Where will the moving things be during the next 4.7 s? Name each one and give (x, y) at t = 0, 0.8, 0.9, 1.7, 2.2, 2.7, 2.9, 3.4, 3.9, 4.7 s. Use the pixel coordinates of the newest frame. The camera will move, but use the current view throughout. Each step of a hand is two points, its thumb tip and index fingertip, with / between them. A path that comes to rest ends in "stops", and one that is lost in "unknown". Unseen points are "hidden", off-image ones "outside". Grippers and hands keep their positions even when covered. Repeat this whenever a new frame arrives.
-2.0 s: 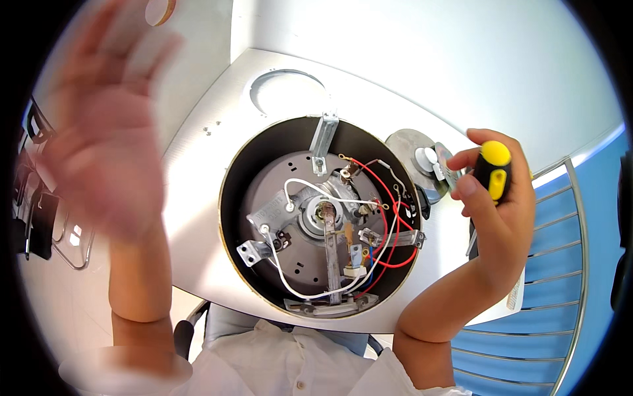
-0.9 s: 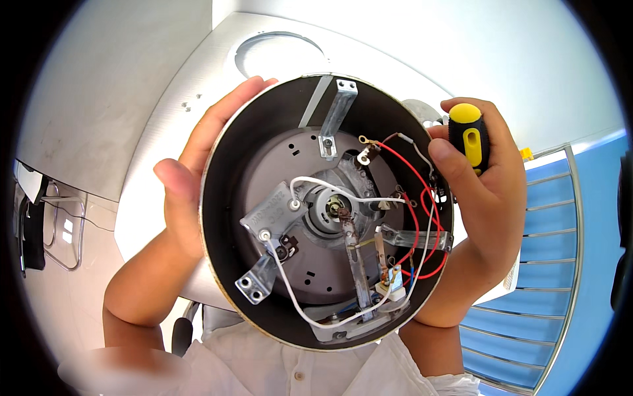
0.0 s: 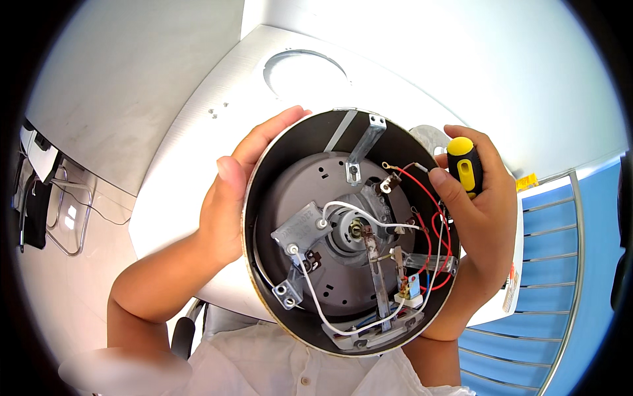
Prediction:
round rice cooker body with exposed wiring: (351, 232) (345, 236) (346, 235) (350, 233) (348, 234) (357, 237) (357, 237) (351, 240) (344, 226) (360, 245)
black and yellow screwdriver: (465, 176) (461, 178) (463, 177) (462, 177) (453, 179) (452, 178) (451, 177) (452, 169) (503, 180) (588, 299)
left hand: (204, 149)/(301, 113) (200, 146)/(297, 113) (206, 154)/(299, 112) (210, 145)/(305, 113) (210, 133)/(306, 110) (205, 146)/(300, 112) (240, 147)/(306, 115) (213, 131)/(305, 115) (235, 122)/(306, 137) (224, 184)/(323, 125)
right hand: (436, 170)/(452, 137) (430, 172)/(449, 138) (432, 172)/(450, 138) (430, 173)/(450, 138) (426, 181)/(444, 146) (430, 184)/(445, 147) (429, 182)/(443, 146) (431, 181)/(443, 151) (480, 176)/(497, 138) unknown

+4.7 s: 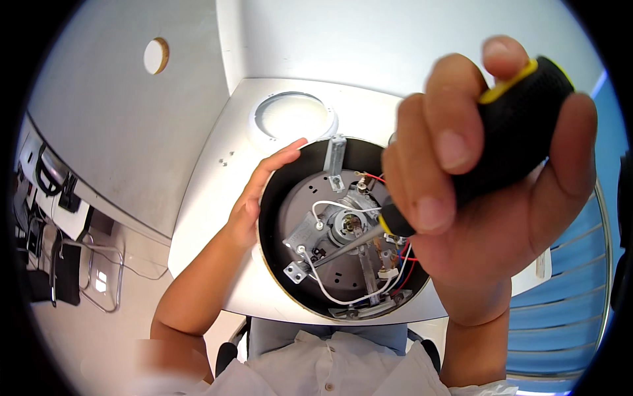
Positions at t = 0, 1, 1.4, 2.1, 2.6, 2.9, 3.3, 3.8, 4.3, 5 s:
black and yellow screwdriver: (465, 178) (459, 169) (433, 165) (419, 181) (380, 192) (396, 176) (367, 148) (398, 169) (400, 185) (401, 192)
left hand: (239, 201)/(302, 151) (223, 168)/(283, 142) (228, 207)/(294, 151) (235, 203)/(297, 146) (239, 203)/(294, 151) (260, 197)/(299, 152) (267, 195)/(299, 147) (291, 175)/(306, 126) (329, 180)/(344, 131) (323, 191)/(346, 124)
right hand: (595, 121)/(493, 27) (583, 165)/(528, 71) (534, 114)/(451, 29) (548, 143)/(450, 16) (473, 83)/outside (466, 60)/outside (471, 34)/outside (455, 45)/(421, 9) (383, 66)/(401, 23) (371, 57)/outside

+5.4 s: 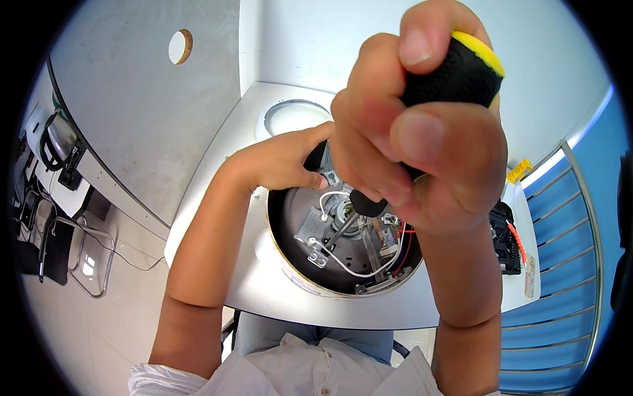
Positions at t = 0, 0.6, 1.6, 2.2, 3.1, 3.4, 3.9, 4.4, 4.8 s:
round rice cooker body with exposed wiring: (344, 221) (347, 217) (361, 221) (361, 221) (338, 216) stops
black and yellow screwdriver: (408, 170) (415, 118) (366, 107) (458, 144) (416, 127) (430, 140) (454, 163) (439, 178) (423, 171)
left hand: (321, 188)/(348, 130) (326, 185)/(343, 144) (355, 160)/(371, 130) (495, 199)/(447, 151) (463, 128)/(402, 102) (473, 143)/(418, 105) (493, 157)/(446, 125) (489, 140)/(433, 121) (487, 138)/(426, 121)
right hand: (414, 96)/(425, 22) (405, 160)/(423, 37) (334, 126)/(357, 71) (507, 86)/(453, 47) (436, 158)/(395, 165) (439, 172)/(403, 175) (436, 180)/(407, 180) (434, 184)/(407, 182) (434, 185)/(406, 183)

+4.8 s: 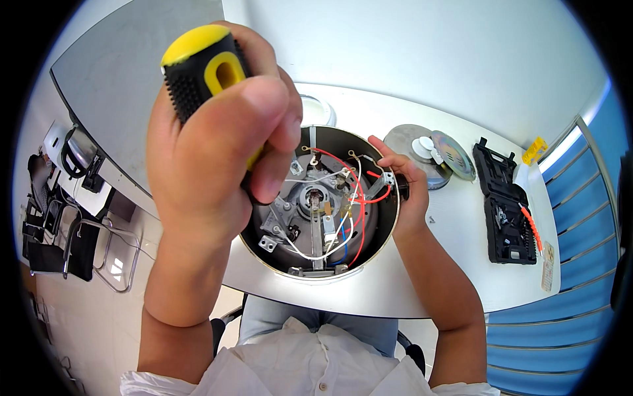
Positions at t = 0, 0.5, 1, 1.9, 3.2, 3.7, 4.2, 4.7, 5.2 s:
round rice cooker body with exposed wiring: (318, 203) (313, 204) (318, 202) (318, 202) (328, 227) (335, 226) stops
black and yellow screwdriver: (226, 127) (229, 142) (246, 116) (229, 161) (416, 227) (404, 226) (399, 225) (404, 227) (384, 212)
left hand: (260, 78)/(260, 86) (247, 64)/(243, 91) (261, 60)/(291, 69) (258, 174)/(251, 132) (287, 305)/(263, 284) (291, 302)/(277, 288) (296, 308)/(275, 289) (283, 301)/(267, 269) (286, 300)/(258, 274)
right hand: (412, 162)/(381, 161) (407, 164)/(378, 162) (427, 135)/(412, 115) (213, 119)/(218, 52) (567, 162)/(508, 99) (568, 148)/(484, 79) (558, 136)/(484, 80) (562, 136)/(489, 73) (525, 117)/(456, 77)

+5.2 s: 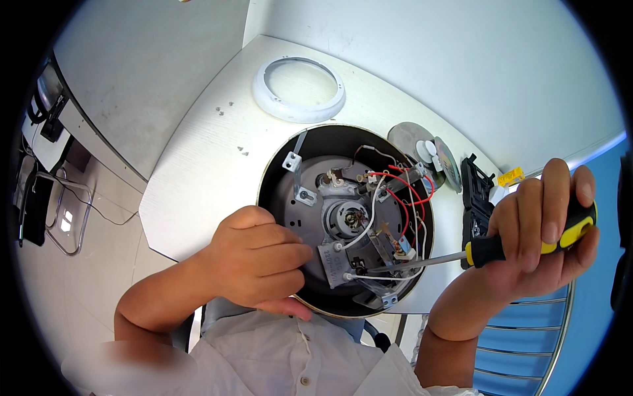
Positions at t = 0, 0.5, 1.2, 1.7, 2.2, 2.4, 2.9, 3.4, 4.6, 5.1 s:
round rice cooker body with exposed wiring: (344, 221) (345, 227) (342, 232) (339, 224) (339, 209) (335, 204) (336, 196) (336, 195) (345, 199) (340, 194)
black and yellow screwdriver: (485, 251) (486, 260) (481, 261) (476, 282) (485, 266) (483, 251) (485, 241) (483, 235) (489, 225) (492, 224)
left hand: (310, 308)/(277, 278) (313, 305)/(277, 275) (313, 303)/(277, 275) (299, 305)/(295, 258) (310, 302)/(278, 264) (310, 291)/(283, 262) (317, 297)/(284, 266) (323, 299)/(290, 270) (327, 297)/(289, 269) (329, 299)/(293, 271)
right hand: (597, 240)/(583, 197) (593, 260)/(581, 216) (593, 269)/(598, 170) (589, 309)/(599, 247) (584, 301)/(604, 252) (576, 290)/(594, 229) (583, 270)/(583, 238) (596, 247)/(578, 230) (573, 230)/(586, 195) (578, 264)/(582, 213)

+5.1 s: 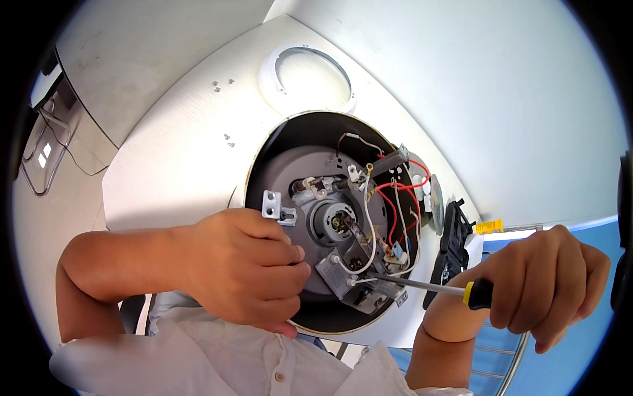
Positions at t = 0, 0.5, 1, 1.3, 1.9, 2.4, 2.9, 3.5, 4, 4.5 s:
round rice cooker body with exposed wiring: (330, 222) (333, 223) (331, 222) (328, 223) (328, 225) (325, 223) (332, 222) (332, 228) (338, 234) (335, 232)
black and yellow screwdriver: (483, 295) (483, 277) (483, 289) (486, 281) (479, 297) (473, 309) (496, 298) (530, 307) (547, 298) (517, 260)
left hand: (293, 325)/(261, 291) (293, 324)/(258, 293) (290, 319)/(253, 289) (292, 323)/(252, 293) (290, 324)/(257, 294) (291, 325)/(257, 297) (294, 323)/(260, 296) (218, 90)/(259, 70) (271, 108)/(319, 131) (278, 111)/(321, 132)
right hand: (550, 353)/(567, 308) (560, 329)/(575, 276) (558, 331)/(575, 285) (578, 289)/(585, 223) (524, 344)/(560, 302) (513, 371)/(542, 335) (552, 346)/(567, 311) unknown

